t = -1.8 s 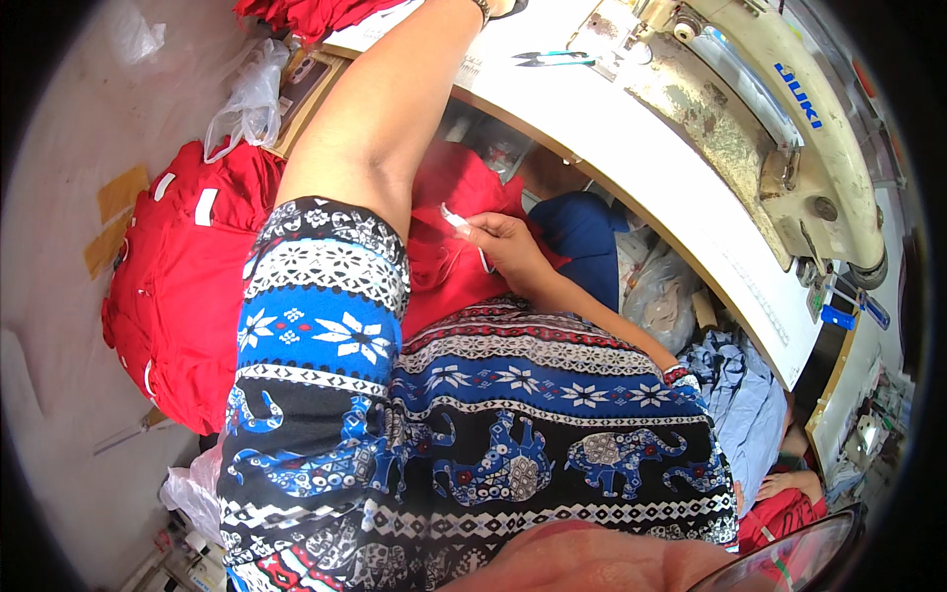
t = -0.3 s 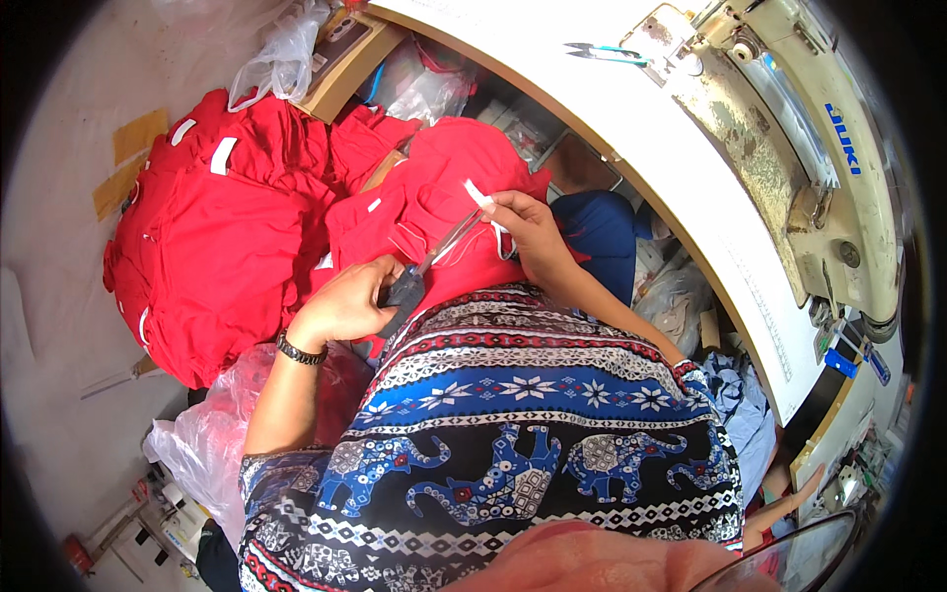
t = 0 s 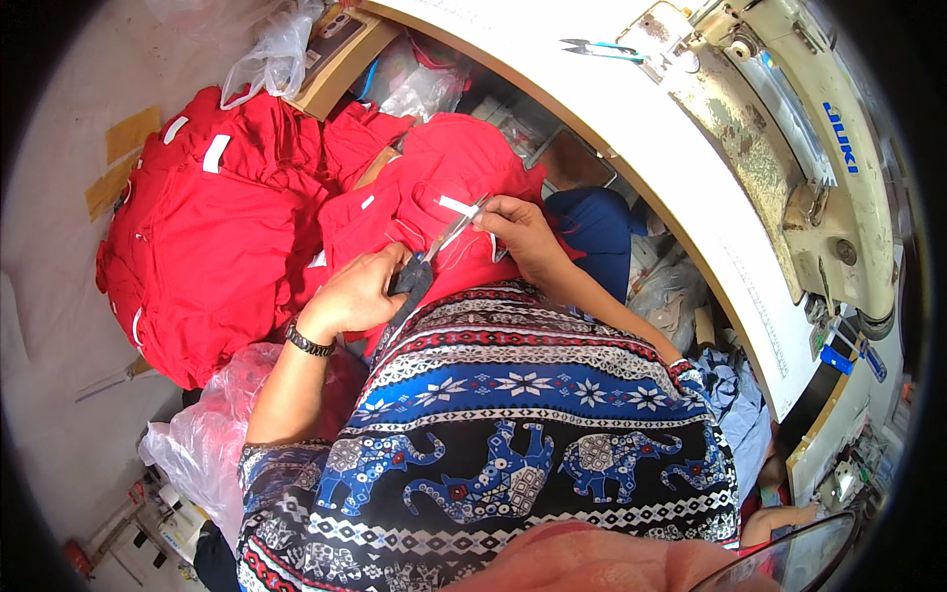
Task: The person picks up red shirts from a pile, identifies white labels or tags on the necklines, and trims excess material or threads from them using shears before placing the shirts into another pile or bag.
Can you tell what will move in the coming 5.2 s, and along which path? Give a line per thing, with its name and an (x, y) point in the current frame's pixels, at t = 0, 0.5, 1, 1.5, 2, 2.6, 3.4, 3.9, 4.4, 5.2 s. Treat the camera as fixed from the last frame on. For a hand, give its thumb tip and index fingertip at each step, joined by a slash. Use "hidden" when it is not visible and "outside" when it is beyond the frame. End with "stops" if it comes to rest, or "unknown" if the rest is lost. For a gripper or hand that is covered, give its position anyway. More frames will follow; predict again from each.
black-handled shears: (429, 258) (390, 227) outside outside stops
red shirt with white neck tape: (436, 215) (442, 225) (457, 214) (445, 204) (425, 211) (418, 245) (418, 245) (418, 245) (418, 245) hidden
red shirt with white neck tape: (212, 240) (212, 240) (212, 240) (212, 240) (212, 240) (219, 241) (332, 101) (457, 275) (390, 124) (441, 206)
left hand: (408, 297)/(404, 270) (404, 259)/(402, 241) (530, 9)/outside (408, 260)/(414, 227) (416, 272)/(411, 237) (186, 223)/(171, 233) (201, 93)/(202, 42) (440, 189)/(440, 104) (225, 192)/(220, 183) (411, 125)/(411, 112)
right hand: (479, 217)/(472, 221) (485, 207)/(473, 203) (510, 234)/(498, 190) (510, 204)/(500, 195) (530, 246)/(538, 219) (585, 228)/(584, 217) (533, 93)/(496, 70) (434, 196)/(414, 147) (607, 116)/(604, 79) (572, 267)/(568, 247)

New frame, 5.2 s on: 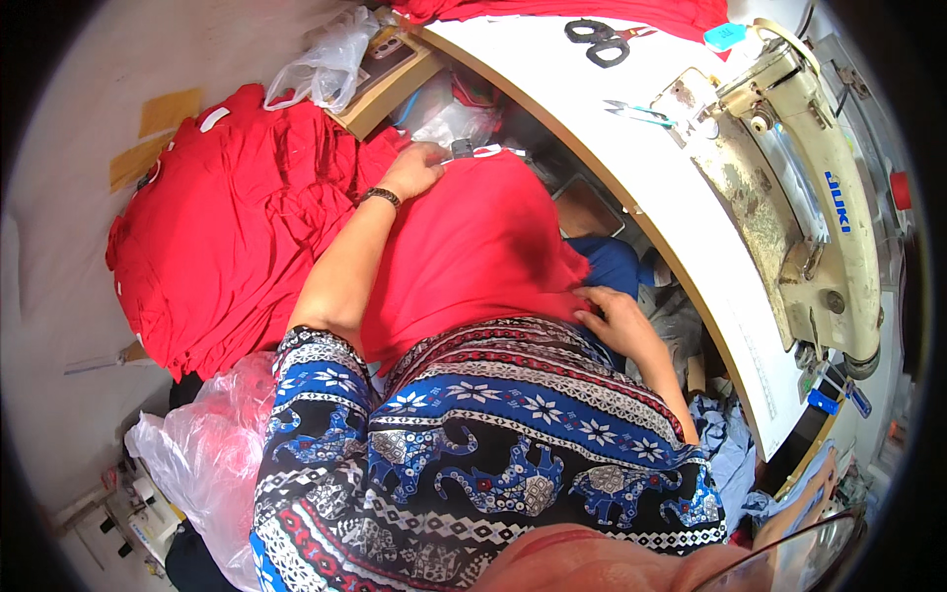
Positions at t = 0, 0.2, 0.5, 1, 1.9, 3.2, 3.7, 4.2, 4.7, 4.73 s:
red shirt with white neck tape: (471, 244) (470, 245) (455, 243) (482, 255) (496, 243) (500, 232) (496, 232) (512, 237) stops
left hand: (440, 160)/(440, 146) (440, 171)/(440, 160) (431, 172)/(430, 160) (440, 263)/(455, 251) (485, 264)/(490, 258) (479, 271)/(486, 263) (486, 278)/(493, 268) (477, 263)/(475, 256) (473, 239)/(461, 237) (472, 236)/(459, 233)
right hand: (582, 313)/(580, 293) (567, 307)/(565, 289) (522, 278)/(516, 258) (507, 296)/(506, 282) (498, 269)/(506, 245) (501, 264)/(495, 250) (509, 273)/(501, 260) (505, 276)/(499, 266) (508, 286)/(513, 274) (509, 288)/(514, 275)

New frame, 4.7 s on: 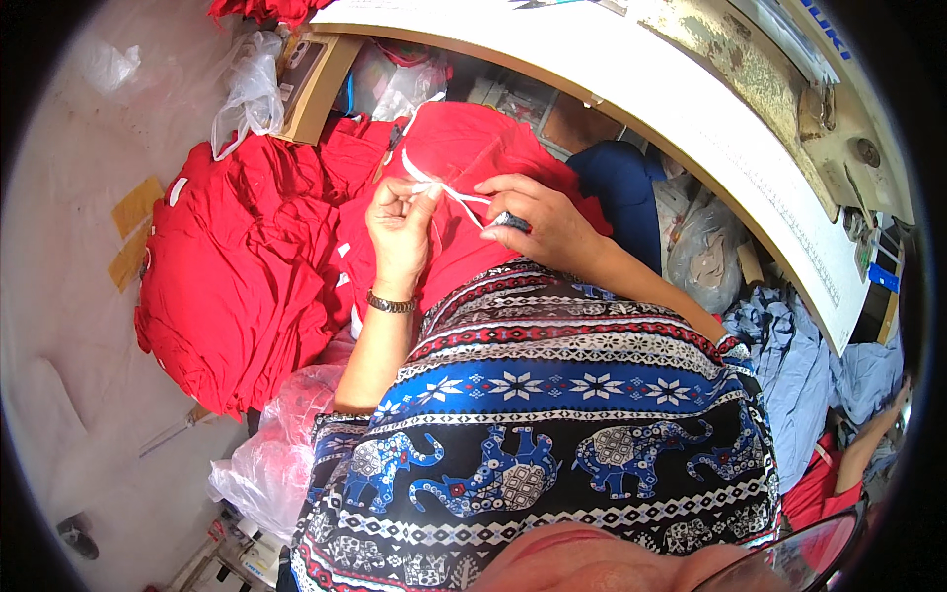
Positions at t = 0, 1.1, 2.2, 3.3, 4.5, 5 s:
black-handled shears: hidden hidden hidden hidden (370, 132) (447, 257)
red shirt with white neck tape: (462, 178) (457, 187) (454, 199) (477, 199) (450, 211) (439, 201)
left hand: (436, 190)/(421, 193) (484, 191)/(455, 161) (467, 177)/(469, 158) outside (375, 175)/(362, 168) (432, 295)/(418, 275)
right hand: (492, 228)/(494, 213) (482, 208)/(475, 187) (499, 198)/(492, 201) (502, 198)/(490, 201) (496, 187)/(486, 188) (493, 195)/(483, 199)

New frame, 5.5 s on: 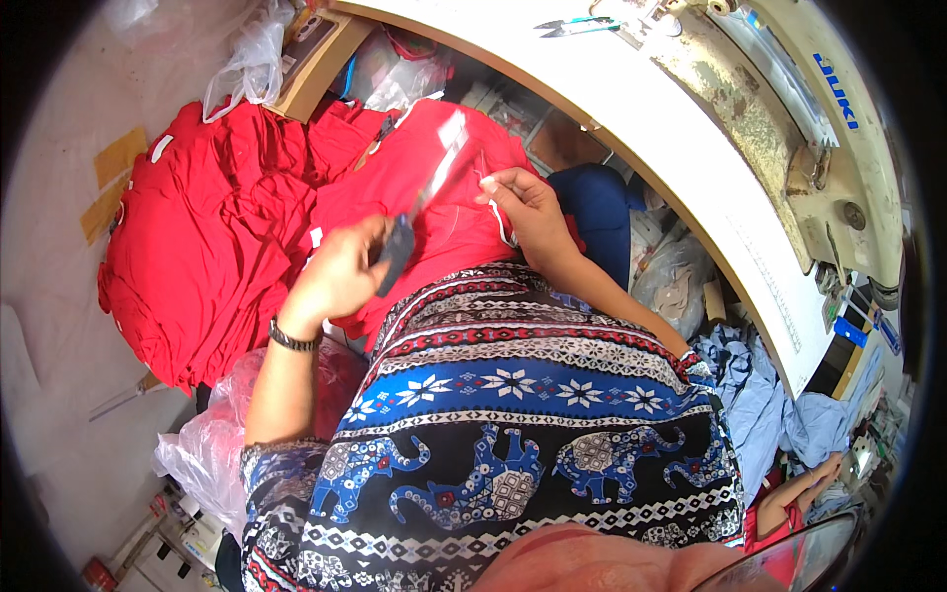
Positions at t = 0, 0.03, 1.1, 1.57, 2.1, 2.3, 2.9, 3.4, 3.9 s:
black-handled shears: (408, 225) (406, 209) (413, 246) (421, 56) (456, 13) outside outside stops
red shirt with white neck tape: (204, 240) (204, 240) (204, 240) (204, 240) (204, 240) (204, 240) (204, 240) (151, 302) (104, 359)
left hand: (389, 264)/(394, 240) (391, 250)/(396, 225) (390, 277)/(395, 242) (406, 83)/(399, 69) (523, 84)/(509, 53) (420, 248)/(417, 218) (345, 252)/(338, 245) (218, 250)/(211, 249) (233, 196)/(225, 206)
right hand: (486, 186)/(478, 190) (489, 186)/(480, 190) (480, 206)/(468, 202) (481, 206)/(476, 196) (498, 233)/(501, 218) (503, 205)/(500, 192) (536, 225)/(545, 198) (572, 217)/(573, 204) (498, 200)/(491, 163)

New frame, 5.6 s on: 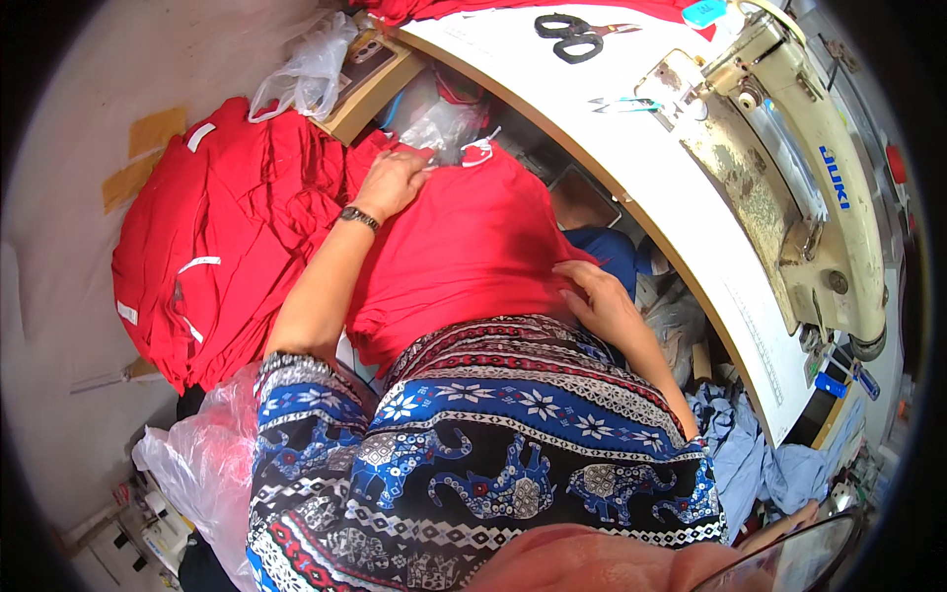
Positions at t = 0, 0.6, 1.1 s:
red shirt with white neck tape: (462, 244) (478, 243) (483, 236)
left hand: (426, 173)/(421, 166) (440, 279)/(440, 253) (478, 264)/(482, 262)
right hand: (567, 295)/(561, 270) (516, 281)/(518, 271) (499, 271)/(493, 259)

